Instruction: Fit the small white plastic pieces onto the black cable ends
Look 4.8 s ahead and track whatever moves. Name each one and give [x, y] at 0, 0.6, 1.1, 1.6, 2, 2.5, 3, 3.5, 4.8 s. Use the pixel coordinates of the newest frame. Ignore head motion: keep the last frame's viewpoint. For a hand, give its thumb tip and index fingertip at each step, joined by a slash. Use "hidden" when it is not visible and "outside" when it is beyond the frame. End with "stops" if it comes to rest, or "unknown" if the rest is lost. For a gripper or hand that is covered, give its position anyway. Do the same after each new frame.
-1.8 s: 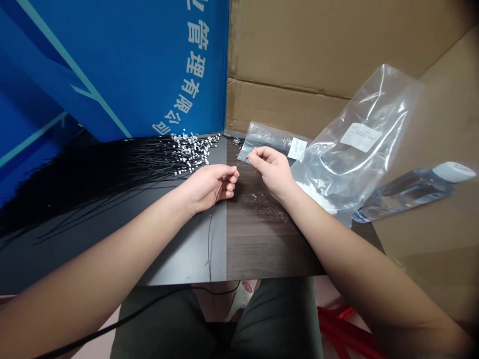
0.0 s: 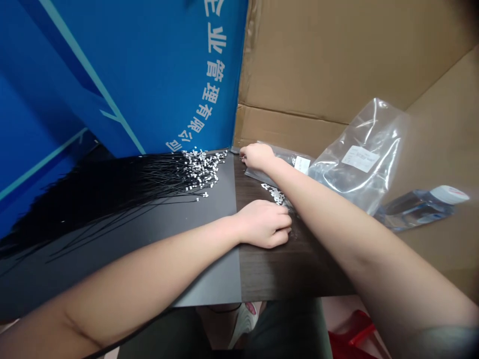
thin black cable: hidden [256, 140] [278, 233] [274, 262] [276, 269] [271, 266] [264, 275] [261, 276] [282, 250]
left hand: [289, 231]/[279, 232] [289, 225]/[280, 227] [239, 174]/[240, 175] [261, 188]/[252, 191] [261, 186]/[255, 190] [258, 183]/[249, 187] [264, 192]/[253, 196] [264, 192]/[253, 196] [278, 194]/[273, 191]
right hand: [244, 160]/[242, 159] [267, 111]/[263, 111] [314, 116]/[306, 124] [255, 171]/[256, 171] [256, 173]/[252, 171] [254, 172]/[252, 174] [251, 178]/[250, 182] [252, 175]/[253, 178] [288, 158]/[283, 161]

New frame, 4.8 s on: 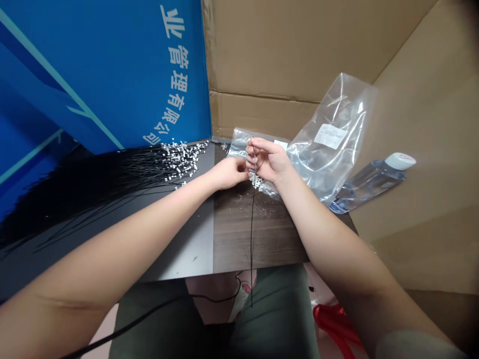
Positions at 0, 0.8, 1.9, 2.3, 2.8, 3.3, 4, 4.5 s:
thin black cable: [251, 227] [247, 223] [228, 248] [226, 241] [222, 220] [224, 240] [227, 240] [227, 237]
left hand: [252, 178]/[248, 176] [254, 183]/[252, 185] [222, 163]/[216, 160] [224, 161]/[215, 158] [218, 161]/[213, 162] [222, 163]/[216, 163] [220, 161]/[215, 158] [216, 153]/[217, 162]
right hand: [251, 141]/[251, 145] [251, 139]/[250, 143] [219, 165]/[223, 169] [217, 163]/[222, 169] [220, 165]/[223, 172] [219, 164]/[222, 170] [215, 168]/[218, 169] [221, 163]/[224, 166]

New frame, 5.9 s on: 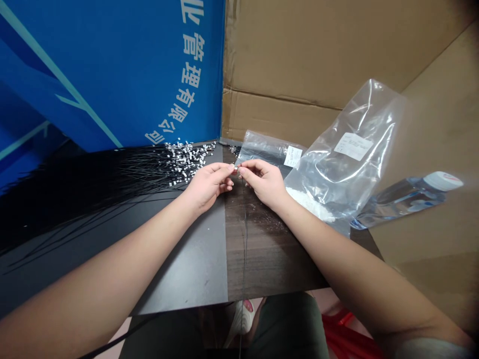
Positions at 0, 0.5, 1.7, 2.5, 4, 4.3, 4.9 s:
thin black cable: [245, 255] [246, 257] [253, 258] [249, 257] [250, 256] [246, 255] [255, 255]

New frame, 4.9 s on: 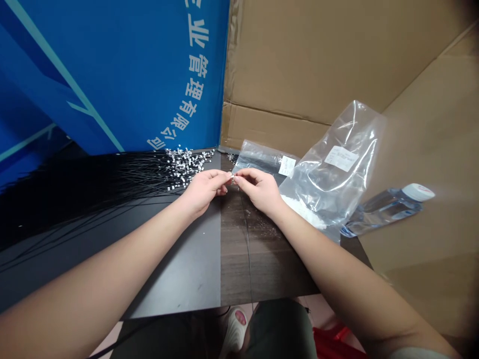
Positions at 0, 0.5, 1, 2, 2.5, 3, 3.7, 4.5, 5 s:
thin black cable: [249, 259] [250, 261] [248, 261] [261, 261] [275, 261] [275, 259] [275, 259] [291, 258] [293, 257]

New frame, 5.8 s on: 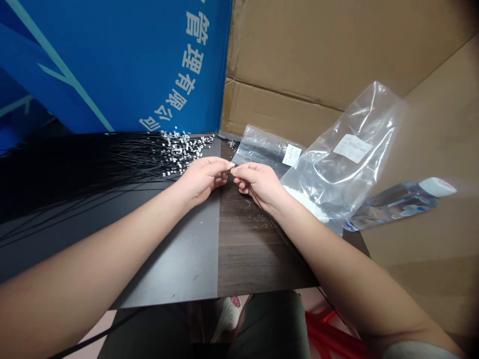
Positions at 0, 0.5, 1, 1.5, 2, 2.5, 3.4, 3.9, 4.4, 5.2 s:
thin black cable: [294, 251] [286, 251] [291, 250] [289, 250] [281, 252] [260, 251] [237, 257] stops
left hand: [235, 168]/[232, 169] [234, 167]/[231, 169] [236, 163]/[231, 170] [236, 165]/[230, 172] [238, 165]/[230, 173] [238, 166]/[234, 171] [239, 175]/[238, 177] [236, 175]/[236, 179] stops
right hand: [231, 172]/[237, 175] [230, 172]/[233, 176] [233, 173]/[235, 176] [232, 173]/[233, 176] [236, 170]/[232, 168] stops

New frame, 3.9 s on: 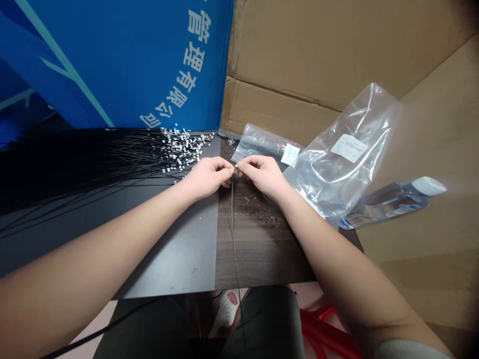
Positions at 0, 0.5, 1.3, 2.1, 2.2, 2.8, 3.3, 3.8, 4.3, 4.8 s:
thin black cable: [235, 253] [235, 254] [232, 254] [225, 253] [225, 253] [224, 253] [223, 252] [222, 251] [212, 250] [202, 251]

